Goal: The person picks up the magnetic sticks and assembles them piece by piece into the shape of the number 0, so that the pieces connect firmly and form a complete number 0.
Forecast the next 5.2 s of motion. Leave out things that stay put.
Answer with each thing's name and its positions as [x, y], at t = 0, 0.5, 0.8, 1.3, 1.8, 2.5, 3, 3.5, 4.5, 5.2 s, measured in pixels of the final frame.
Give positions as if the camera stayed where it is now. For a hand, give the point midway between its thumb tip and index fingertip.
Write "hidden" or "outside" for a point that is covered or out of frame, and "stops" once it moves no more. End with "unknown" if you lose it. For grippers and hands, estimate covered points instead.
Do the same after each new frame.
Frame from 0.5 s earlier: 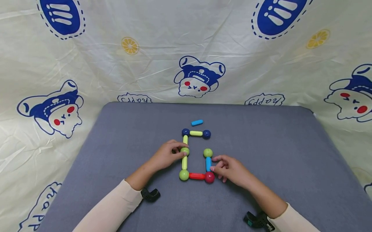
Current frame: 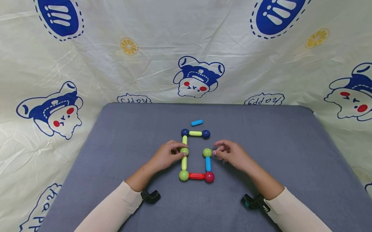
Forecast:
light blue magnetic stick: [197, 122] [197, 122] [197, 122] [196, 123] [196, 123] [199, 122] [204, 118] [208, 123] [206, 141] [206, 142]
right hand: [219, 148] [213, 129] [209, 123] [206, 121] [205, 122] [207, 122] [212, 119] [214, 123] [213, 140] [212, 142]

